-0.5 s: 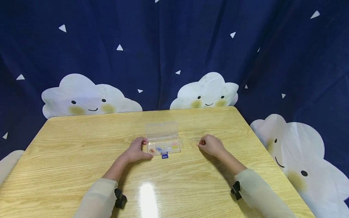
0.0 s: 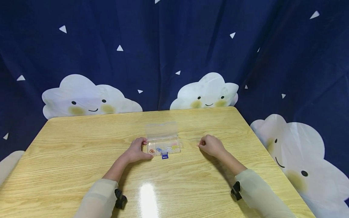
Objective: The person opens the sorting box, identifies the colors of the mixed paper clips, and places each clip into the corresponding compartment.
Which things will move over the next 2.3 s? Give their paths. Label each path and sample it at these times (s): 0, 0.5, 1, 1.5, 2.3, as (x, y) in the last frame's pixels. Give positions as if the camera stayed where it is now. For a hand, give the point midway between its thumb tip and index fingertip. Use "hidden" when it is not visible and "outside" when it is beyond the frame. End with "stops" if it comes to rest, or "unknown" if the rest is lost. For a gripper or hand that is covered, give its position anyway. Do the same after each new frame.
small orange paper clip: (198, 146) (195, 144) (189, 143) (185, 140) (177, 139)
right hand: (201, 147) (197, 144) (192, 142) (187, 139) (180, 138)

